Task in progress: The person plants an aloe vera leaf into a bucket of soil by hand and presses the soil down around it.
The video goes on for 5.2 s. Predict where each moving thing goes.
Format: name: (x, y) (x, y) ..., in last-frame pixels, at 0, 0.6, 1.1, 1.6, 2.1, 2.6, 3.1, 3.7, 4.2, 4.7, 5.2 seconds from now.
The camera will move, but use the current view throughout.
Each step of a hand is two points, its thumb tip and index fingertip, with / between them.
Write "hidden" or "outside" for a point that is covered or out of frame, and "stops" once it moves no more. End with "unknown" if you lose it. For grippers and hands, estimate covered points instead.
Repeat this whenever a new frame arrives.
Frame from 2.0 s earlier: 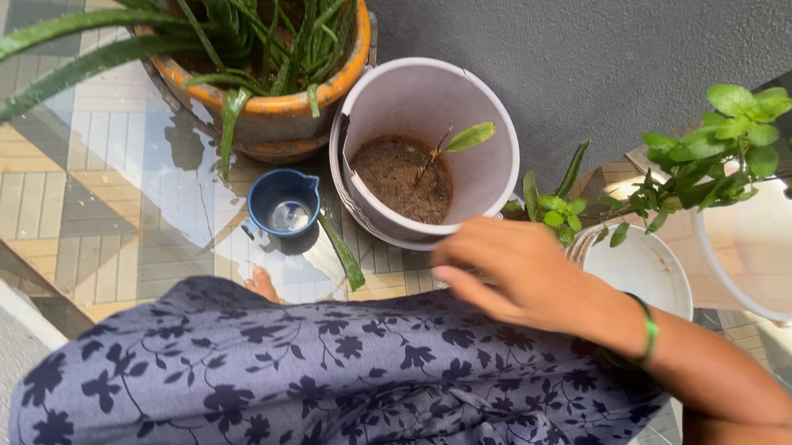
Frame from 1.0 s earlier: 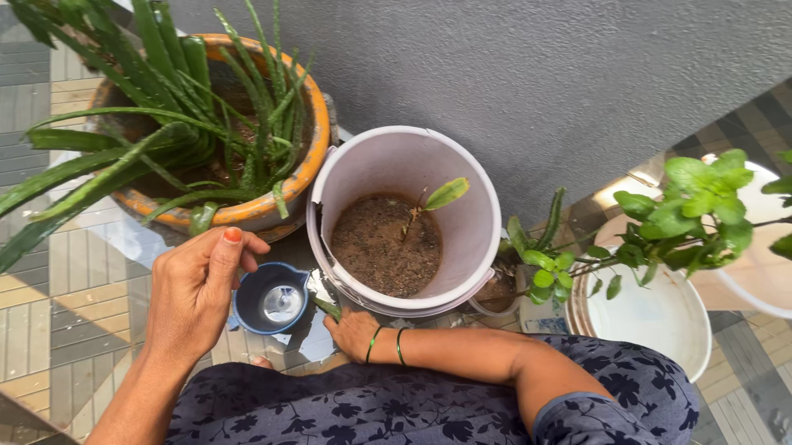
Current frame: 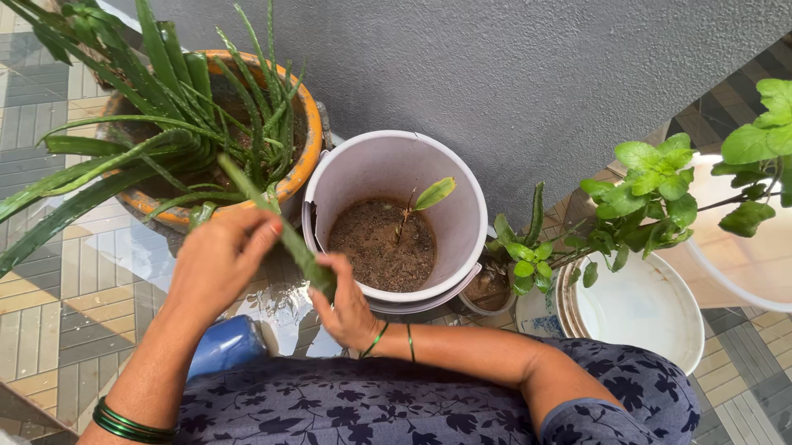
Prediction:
cut aloe vera leaf: (285, 231) (311, 189) (272, 249) (313, 310) (321, 287) (369, 266) (367, 255) (366, 242) (323, 249) (319, 244) (359, 235)
left hand: (273, 230)/(270, 223) (307, 251)/(302, 247) (259, 222)/(283, 236) (302, 240)/(297, 213) (311, 224)/(317, 215) (358, 219)/(351, 199) (363, 214)/(358, 189) (343, 205)/(340, 168) (254, 184)/(307, 160) (264, 195)/(303, 164) (285, 188)/(323, 162)
right hand: (312, 291)/(321, 256) (323, 208)/(331, 168) (318, 236)/(302, 213) (332, 239)/(326, 215) (342, 228)/(335, 219) (367, 206)/(366, 198) (377, 198)/(369, 198) (412, 167)/(407, 166) (468, 131)/(471, 130) (452, 143)/(443, 135) (344, 259)/(338, 222)

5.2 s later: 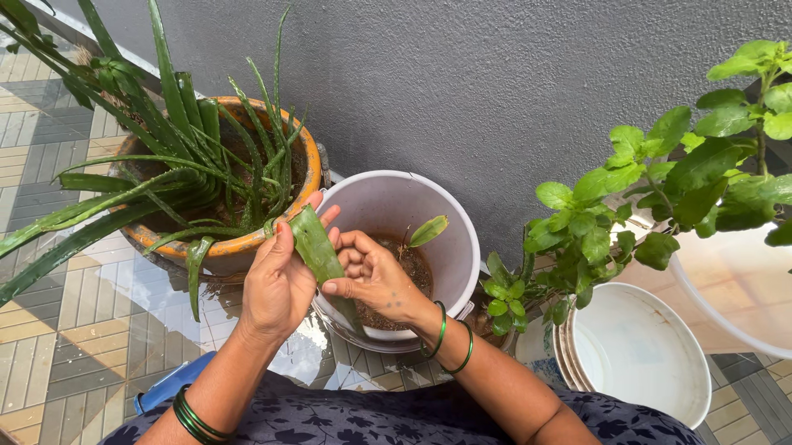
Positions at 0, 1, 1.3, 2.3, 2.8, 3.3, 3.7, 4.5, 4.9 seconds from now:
cut aloe vera leaf: (325, 263) (339, 235) (338, 236) (337, 236) (373, 240) (363, 220) (349, 224) (379, 228) (374, 222)
left hand: (274, 221)/(312, 197) (321, 238)/(326, 234) (317, 238)/(324, 234) (318, 235)/(327, 236) (322, 232)/(329, 231) (342, 241)/(346, 232) (343, 242)/(347, 240) (333, 233)/(342, 230) (309, 213)/(312, 217)
right hand: (328, 285)/(325, 251) (350, 253)/(347, 236) (347, 254)/(345, 240) (350, 251)/(349, 237) (377, 227)/(361, 222) (369, 234)/(366, 215) (358, 243)/(356, 222) (385, 215)/(370, 204) (370, 234)/(366, 197)

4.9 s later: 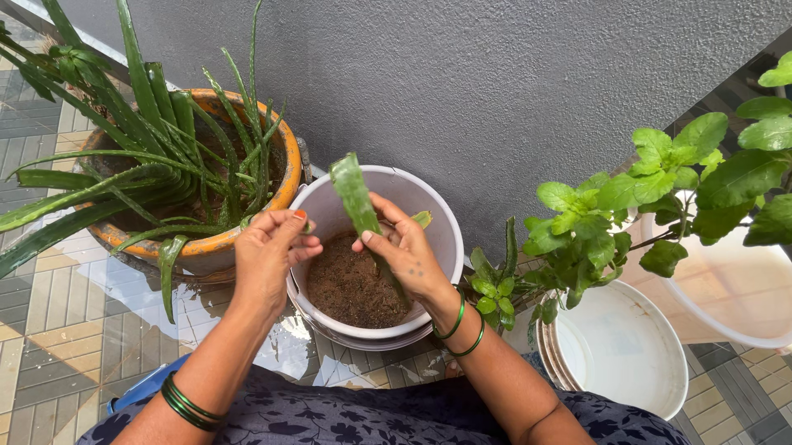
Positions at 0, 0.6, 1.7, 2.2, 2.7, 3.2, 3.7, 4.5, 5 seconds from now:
cut aloe vera leaf: (366, 222) (362, 251) (372, 235) (390, 189) (381, 189) (376, 182) (384, 176) (382, 182) (401, 171)
left hand: (298, 214)/(301, 217) (300, 241)/(306, 244) (344, 260)/(346, 254) (343, 264)/(345, 258) (344, 272)/(343, 262) (346, 269)/(342, 261) (341, 264)/(342, 257) (345, 271)/(344, 265) (337, 268)/(345, 256)
right hand: (362, 235)/(357, 196) (370, 250)/(351, 244) (376, 210)/(395, 177) (370, 220)/(383, 171) (363, 230)/(374, 179) (360, 233)/(369, 181) (366, 226)/(376, 174) (365, 229)/(373, 179) (388, 214)/(393, 164)

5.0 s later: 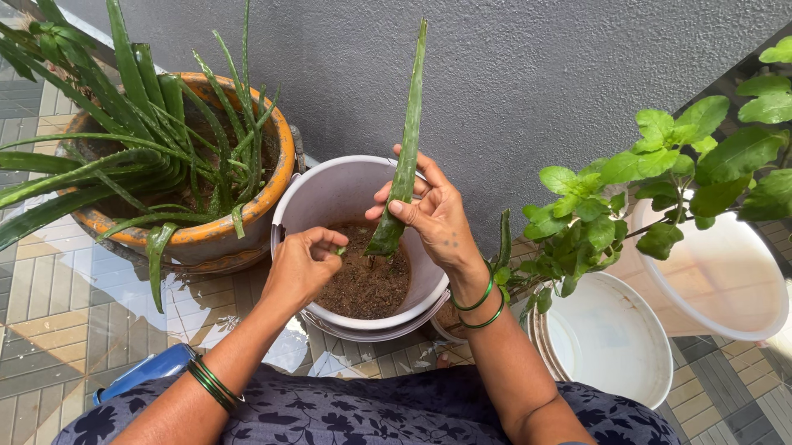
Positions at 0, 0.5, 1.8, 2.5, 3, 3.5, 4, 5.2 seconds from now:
cut aloe vera leaf: (405, 158) (400, 158) (391, 165) (405, 156) (375, 140) (371, 137) (352, 146) (354, 151)
left hand: (335, 257)/(343, 245) (338, 241)/(344, 227) (340, 244)/(339, 237) (347, 248)/(340, 237) (348, 226)/(348, 222) (355, 221)/(352, 209) (342, 219)/(339, 213) (337, 216)/(334, 215)
right hand: (391, 203)/(395, 151) (384, 207)/(391, 155) (375, 217)/(381, 163) (389, 203)/(396, 154) (377, 186)/(375, 141) (376, 199)/(379, 164) (357, 202)/(361, 165) (360, 205)/(360, 168)

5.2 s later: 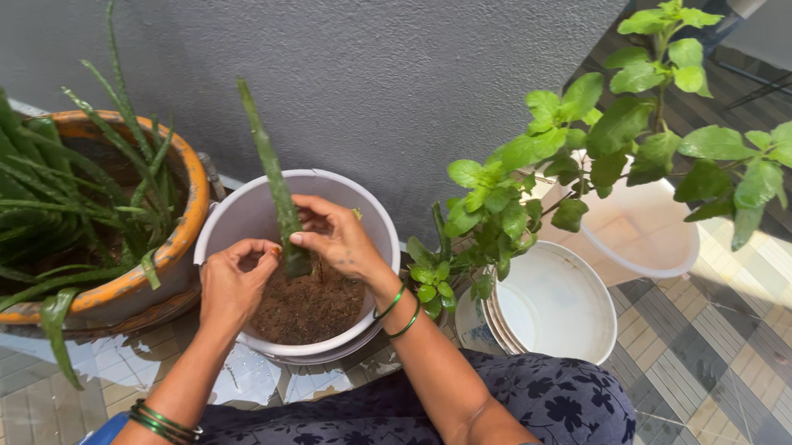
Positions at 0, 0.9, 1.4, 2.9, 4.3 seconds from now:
cut aloe vera leaf: (275, 185) (267, 201) (278, 194) (242, 206) (235, 209)
left hand: (272, 254)/(270, 252) (280, 254)/(277, 249) (261, 244)/(274, 245) (268, 249)/(265, 245) (258, 240)/(260, 237)
right hand: (292, 240)/(286, 201) (290, 251)/(281, 216) (300, 243)/(291, 206) (288, 257)/(272, 223) (294, 253)/(272, 224)

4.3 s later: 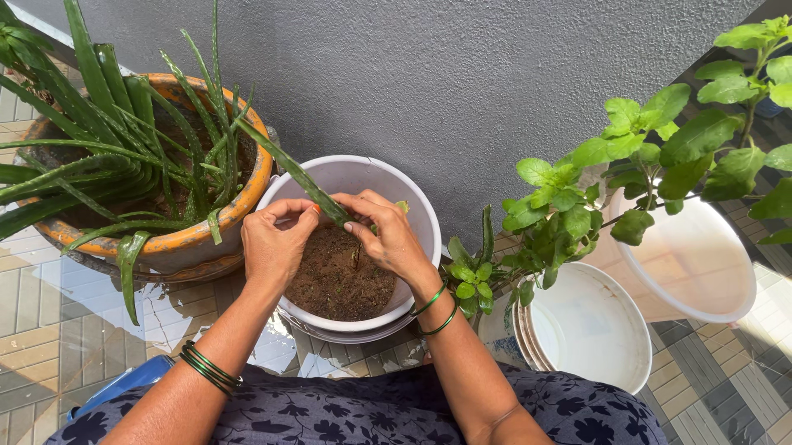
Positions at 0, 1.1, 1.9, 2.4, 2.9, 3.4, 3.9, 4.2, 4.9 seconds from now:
cut aloe vera leaf: (299, 177) (302, 176) (297, 186) (319, 173) (305, 189) (294, 195) (353, 160) (327, 172) (321, 240)
left hand: (313, 210)/(314, 208) (314, 210)/(309, 209) (300, 206)/(308, 208) (304, 204)/(310, 213) (297, 197)/(298, 196) (291, 199)/(297, 204) (318, 212)/(320, 228) (320, 213)/(314, 213) (330, 236)/(327, 194)
right hand: (345, 228)/(330, 197) (357, 219)/(343, 194) (355, 221)/(340, 196) (368, 214)/(354, 190) (367, 222)/(346, 200) (364, 226)/(343, 204) (369, 209)/(363, 182) (366, 211)/(354, 185) (358, 232)/(341, 192)

